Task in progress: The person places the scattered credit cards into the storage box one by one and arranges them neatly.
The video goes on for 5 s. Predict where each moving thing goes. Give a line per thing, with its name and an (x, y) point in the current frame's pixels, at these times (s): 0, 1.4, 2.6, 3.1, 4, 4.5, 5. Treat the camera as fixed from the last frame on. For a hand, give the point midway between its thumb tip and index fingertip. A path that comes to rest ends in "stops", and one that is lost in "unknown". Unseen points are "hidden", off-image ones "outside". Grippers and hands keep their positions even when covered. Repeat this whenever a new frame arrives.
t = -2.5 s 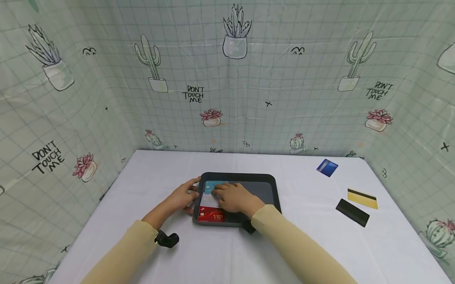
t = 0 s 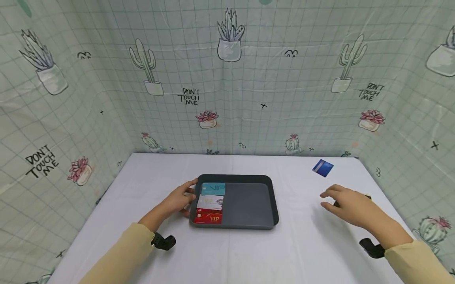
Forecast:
black VIP card: hidden (348, 216) (348, 209) (352, 203) (336, 190) (305, 182) (279, 186)
left hand: (199, 187) (205, 195) (200, 188) stops
right hand: (321, 201) (358, 227) (355, 215) (361, 208) (347, 192) (318, 182) (292, 183)

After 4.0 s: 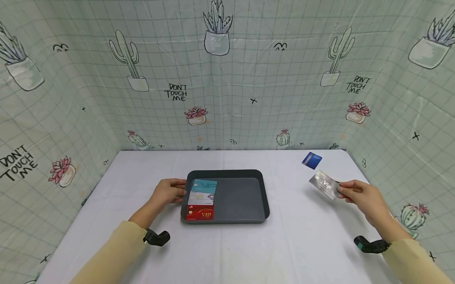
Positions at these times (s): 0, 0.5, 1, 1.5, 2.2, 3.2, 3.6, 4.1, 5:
black VIP card: (326, 185) (296, 178) (270, 182) (255, 191) (251, 204) (250, 212) stops
right hand: (337, 186) (309, 177) (283, 179) (266, 184) (261, 194) (258, 203) (258, 203) (258, 203) (219, 193)

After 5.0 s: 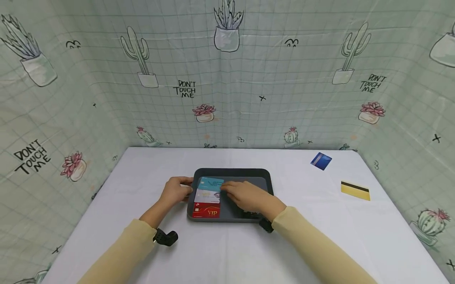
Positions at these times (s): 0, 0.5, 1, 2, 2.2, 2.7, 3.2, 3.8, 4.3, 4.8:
right hand: (226, 191) (218, 196) (221, 192) (219, 188) (219, 188) (225, 183) (256, 172) (309, 176) (351, 187) (350, 188)

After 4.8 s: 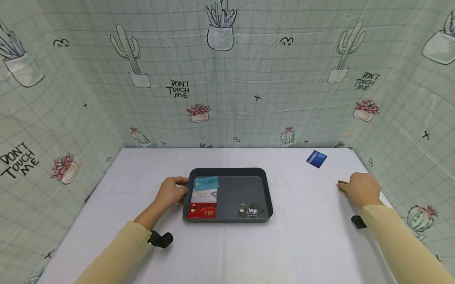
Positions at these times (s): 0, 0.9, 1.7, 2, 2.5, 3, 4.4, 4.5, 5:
gold card: (346, 188) hidden hidden hidden hidden (346, 182) (310, 180) (308, 179) (294, 179)
right hand: (346, 188) (345, 187) (365, 178) unknown

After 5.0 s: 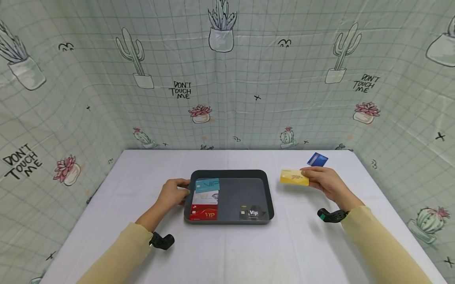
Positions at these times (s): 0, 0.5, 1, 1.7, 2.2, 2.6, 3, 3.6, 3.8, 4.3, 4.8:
gold card: (295, 177) (284, 176) (272, 173) (256, 183) (254, 188) (252, 190) (253, 191) stops
right hand: (303, 170) (293, 170) (281, 168) (265, 175) (261, 180) (260, 182) (260, 183) (260, 185) (260, 184) (262, 179) (268, 175)

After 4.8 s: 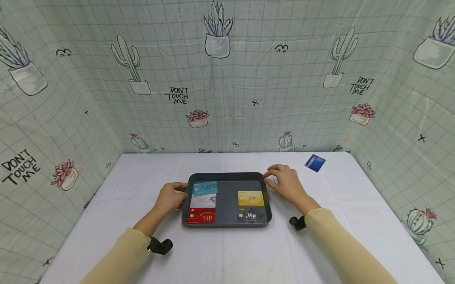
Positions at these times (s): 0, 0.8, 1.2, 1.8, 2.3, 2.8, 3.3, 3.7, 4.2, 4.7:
dark blue card: (315, 163) (315, 163) (315, 162) (315, 162) (317, 166) (314, 175) (315, 188) stops
right hand: (266, 178) (296, 171) (304, 170) (309, 166) (310, 172) (314, 171) (313, 177) (316, 180) (312, 179) (310, 176)

